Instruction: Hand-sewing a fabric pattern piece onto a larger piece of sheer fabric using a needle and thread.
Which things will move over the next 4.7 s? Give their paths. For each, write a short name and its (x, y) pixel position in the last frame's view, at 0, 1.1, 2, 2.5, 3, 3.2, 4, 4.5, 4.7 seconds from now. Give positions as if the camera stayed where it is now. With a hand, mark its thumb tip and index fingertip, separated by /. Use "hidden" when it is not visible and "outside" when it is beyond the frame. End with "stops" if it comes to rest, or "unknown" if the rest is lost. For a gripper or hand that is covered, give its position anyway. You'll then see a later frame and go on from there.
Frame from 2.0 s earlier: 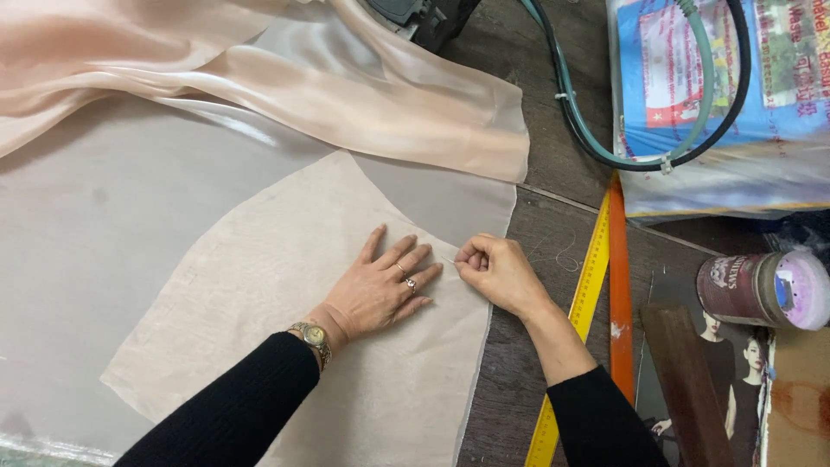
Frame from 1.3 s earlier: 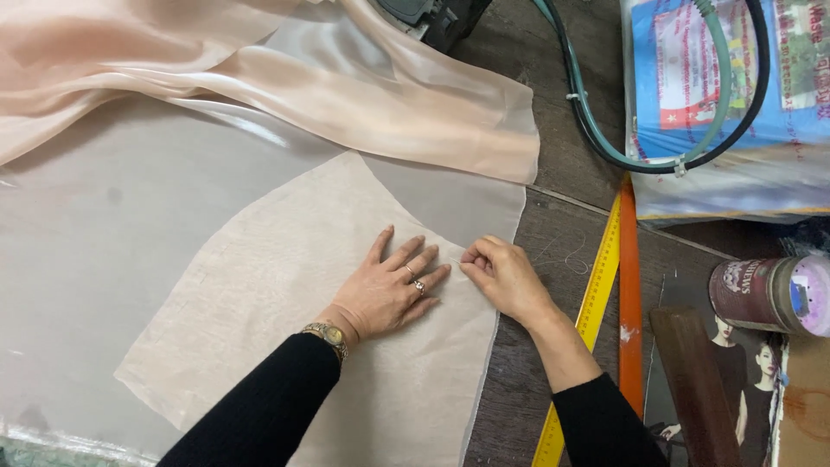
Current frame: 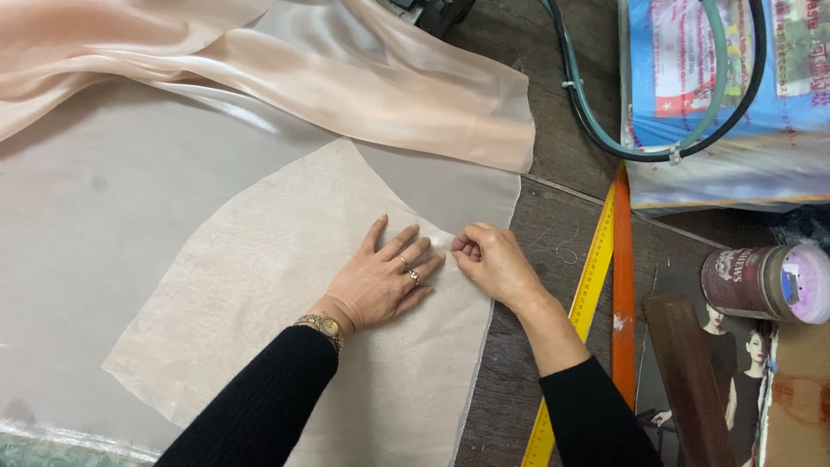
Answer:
sewing needle with thread: (447, 250) (441, 250) (425, 235) (438, 182) (433, 206) (432, 216) (538, 187) (586, 191) (582, 210)
right hand: (460, 255)/(456, 252) (453, 253)/(450, 248) (431, 242)/(435, 234) (439, 179)/(439, 181) (499, 208)/(485, 194) (439, 241)/(431, 227) (523, 201)/(528, 199) (566, 201)/(572, 202) (561, 201)/(566, 202)

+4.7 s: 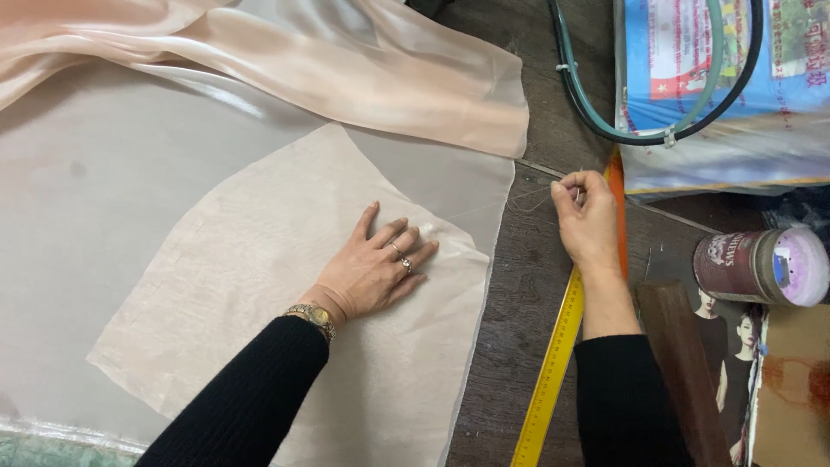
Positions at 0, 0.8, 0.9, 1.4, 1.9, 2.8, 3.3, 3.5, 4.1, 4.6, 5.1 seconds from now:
sewing needle with thread: (578, 193) (493, 217) (504, 219) (451, 220) (445, 188) (497, 160) (529, 182) (525, 212) (521, 252) (471, 254) (443, 229)
left hand: (426, 278)/(430, 247) (425, 278)/(432, 246) (423, 277)/(434, 245) (423, 278)/(434, 246) (424, 277)/(431, 247) (424, 277)/(432, 245) (424, 278)/(432, 246) (422, 275)/(430, 242) (427, 315)/(442, 271) (416, 241)/(426, 229) (441, 268)/(421, 205)
right hand: (557, 185)/(562, 186) (477, 238)/(480, 233) (490, 238)/(494, 236) (453, 227)/(451, 216) (437, 218)/(439, 212) (482, 182)/(488, 182) (512, 197)/(512, 194) (507, 224)/(507, 223) (517, 260)/(506, 252) (470, 262)/(469, 245) (441, 237)/(445, 232)

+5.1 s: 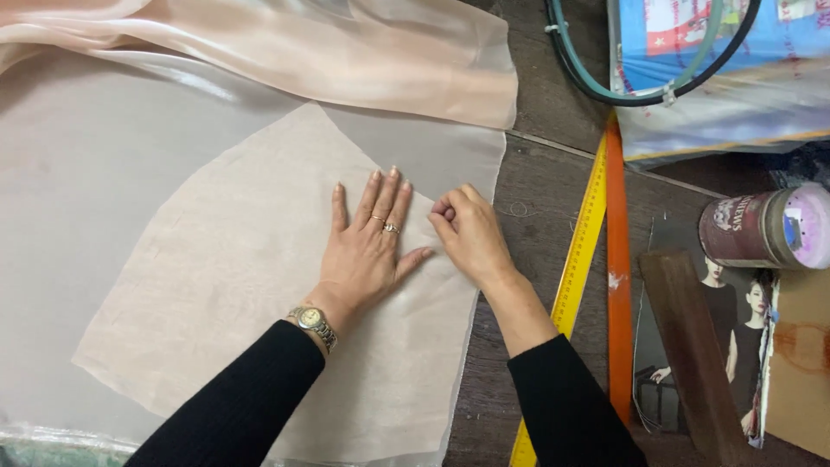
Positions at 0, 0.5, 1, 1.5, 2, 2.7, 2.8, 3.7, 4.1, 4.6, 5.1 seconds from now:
left hand: (433, 251)/(409, 186) (432, 253)/(408, 184) (442, 271)/(452, 211) (432, 263)/(452, 217) (442, 300)/(471, 257) (392, 256)/(407, 203) (394, 257)/(408, 202) (392, 269)/(406, 215) (411, 278)/(421, 223) (432, 282)/(439, 228) (431, 282)/(438, 228)
right hand: (433, 218)/(437, 214) (439, 217)/(444, 214) (439, 264)/(456, 218) (444, 289)/(466, 248) (429, 352)/(468, 318) (412, 255)/(445, 220) (407, 247)/(439, 210) (452, 184)/(451, 176) (410, 189)/(415, 182) (429, 175)/(432, 170) (432, 172)/(438, 167)

